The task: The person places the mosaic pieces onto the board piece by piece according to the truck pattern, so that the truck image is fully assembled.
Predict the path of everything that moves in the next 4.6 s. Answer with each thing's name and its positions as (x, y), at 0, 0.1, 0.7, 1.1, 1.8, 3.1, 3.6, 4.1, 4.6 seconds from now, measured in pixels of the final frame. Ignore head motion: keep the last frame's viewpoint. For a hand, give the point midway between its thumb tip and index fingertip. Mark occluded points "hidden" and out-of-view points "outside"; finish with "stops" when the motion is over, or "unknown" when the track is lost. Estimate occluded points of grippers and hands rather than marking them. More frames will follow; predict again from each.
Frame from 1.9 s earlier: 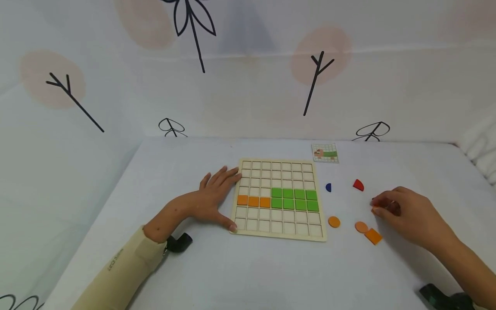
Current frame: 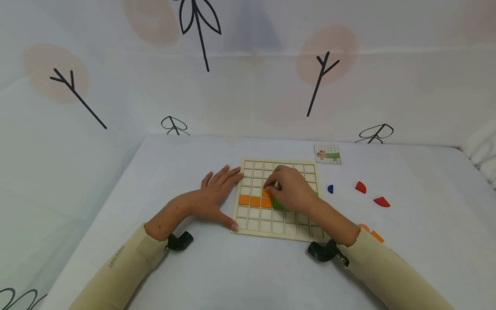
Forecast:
orange square tile: (377, 236) (377, 236) (377, 236) (377, 236) (376, 236) (287, 188) (269, 181) stops
right hand: (272, 189) (268, 187) (272, 199) (361, 222) (380, 240) (294, 187) (276, 179) (274, 179) (288, 180)

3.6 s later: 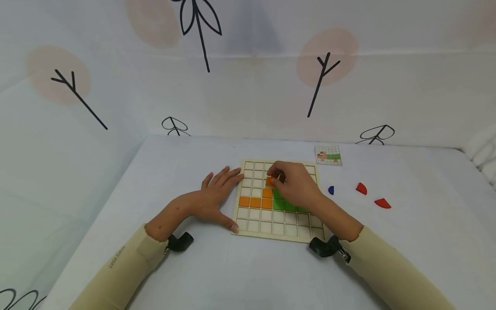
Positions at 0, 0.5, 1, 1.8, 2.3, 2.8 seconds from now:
red quarter-circle tile: (361, 189) (361, 189) (361, 189) (361, 185) (360, 185) (303, 182)
right hand: (277, 180) (275, 180) (288, 181) (369, 187) (364, 187) (312, 183)

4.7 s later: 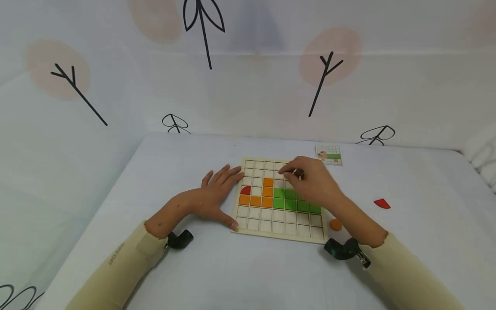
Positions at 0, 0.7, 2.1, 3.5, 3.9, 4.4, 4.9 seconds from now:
red quarter-circle tile: (382, 203) (379, 203) (304, 189) (257, 183) stops
right hand: (291, 175) (383, 198) (312, 188) (264, 180) (286, 174) (335, 183) (338, 192)

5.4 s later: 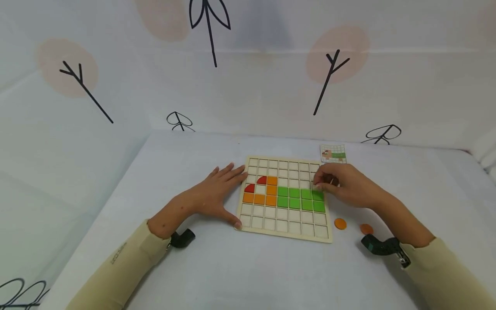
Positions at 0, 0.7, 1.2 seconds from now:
blue semicircle tile: (315, 184) (261, 185) (257, 189)
right hand: (324, 189) (268, 185) (265, 189)

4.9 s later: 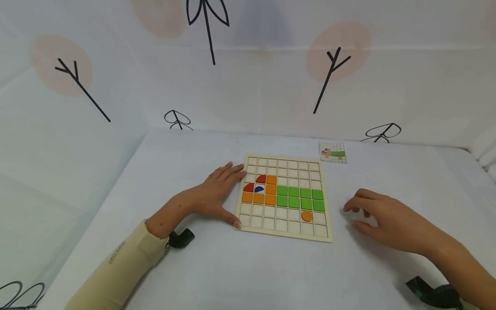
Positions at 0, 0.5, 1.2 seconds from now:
orange round tile: hidden (363, 227) (288, 208)
right hand: (353, 220) (369, 231) (292, 208)

